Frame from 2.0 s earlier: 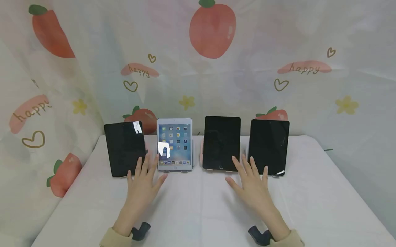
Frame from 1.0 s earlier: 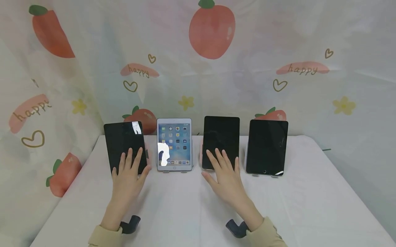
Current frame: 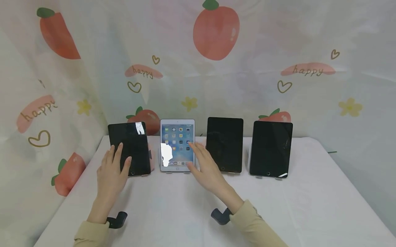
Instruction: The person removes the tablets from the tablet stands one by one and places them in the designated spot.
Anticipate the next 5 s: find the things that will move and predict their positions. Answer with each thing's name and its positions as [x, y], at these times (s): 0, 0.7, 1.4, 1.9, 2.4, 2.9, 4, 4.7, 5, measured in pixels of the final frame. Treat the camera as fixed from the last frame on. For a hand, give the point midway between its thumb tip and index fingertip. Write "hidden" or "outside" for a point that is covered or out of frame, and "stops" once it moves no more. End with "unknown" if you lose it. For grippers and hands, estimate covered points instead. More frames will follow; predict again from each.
left hand: [134, 151] [127, 144] [123, 140] [121, 137] [118, 134] stops
right hand: [195, 152] [182, 146] [171, 145] [165, 140] [159, 134] [156, 131] [152, 128] [151, 130] [150, 131]

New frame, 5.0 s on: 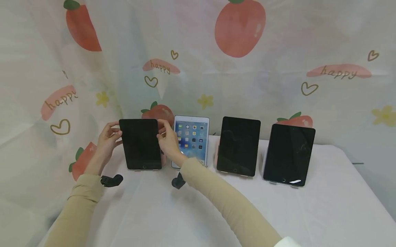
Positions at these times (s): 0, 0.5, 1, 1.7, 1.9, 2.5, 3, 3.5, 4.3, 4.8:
black tablet: [140, 145] [140, 145] [139, 146] [139, 161] [139, 167] [137, 181] [136, 190] [135, 194] [134, 197] [134, 200]
left hand: [130, 127] [129, 128] [127, 128] [126, 139] [125, 144] [127, 155] [127, 165] [127, 169] [129, 171] [130, 172]
right hand: [164, 128] [164, 129] [164, 130] [167, 142] [166, 146] [166, 159] [165, 167] [165, 172] [163, 175] [164, 176]

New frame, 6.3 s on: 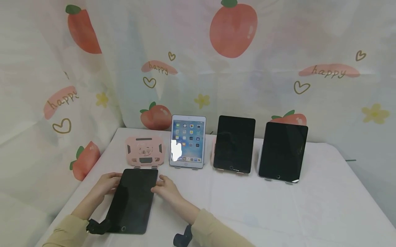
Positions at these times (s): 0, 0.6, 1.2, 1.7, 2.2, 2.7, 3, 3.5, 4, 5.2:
left hand: [130, 176] [129, 177] [128, 175] [131, 168] [144, 165] [154, 158] [157, 154] [164, 149] [170, 144] [177, 125]
right hand: [164, 181] [163, 183] [164, 182] [172, 177] [181, 172] [193, 164] [199, 159] [206, 153] [212, 144] [214, 126]

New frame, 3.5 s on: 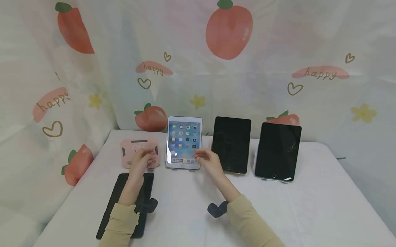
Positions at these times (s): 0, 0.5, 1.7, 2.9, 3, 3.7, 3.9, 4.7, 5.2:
white tablet with lit screen: [184, 143] [184, 143] [184, 143] [184, 143] [184, 143] [184, 143] [183, 143] [182, 146] [179, 156]
left hand: [160, 151] [166, 146] [174, 126] [175, 122] [175, 122] [174, 122] [174, 123] [170, 125] [166, 133]
right hand: [203, 154] [209, 145] [211, 127] [209, 125] [209, 125] [208, 124] [208, 124] [207, 127] [205, 135]

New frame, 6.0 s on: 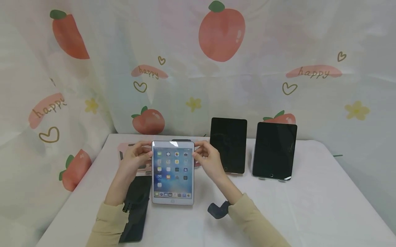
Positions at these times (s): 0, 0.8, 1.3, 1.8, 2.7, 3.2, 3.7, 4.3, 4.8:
white tablet with lit screen: [173, 173] [173, 187] [173, 191] [173, 194] [173, 199] [173, 203] stops
left hand: [160, 148] [161, 160] [162, 164] [163, 166] [165, 169] [165, 173] stops
right hand: [200, 150] [200, 162] [201, 165] [200, 168] [201, 173] [200, 177] stops

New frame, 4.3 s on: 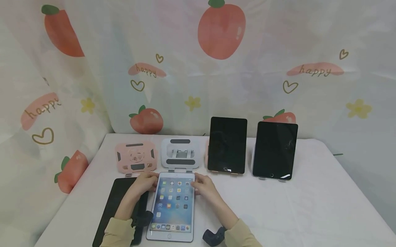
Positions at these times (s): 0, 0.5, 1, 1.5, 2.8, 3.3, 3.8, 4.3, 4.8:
left hand: [165, 177] [165, 177] [165, 176] [166, 175] [187, 170] [202, 166] [211, 153] [212, 138] [214, 128]
right hand: [200, 178] [200, 177] [200, 176] [200, 177] [223, 161] [238, 157] [247, 146] [251, 135] [253, 128]

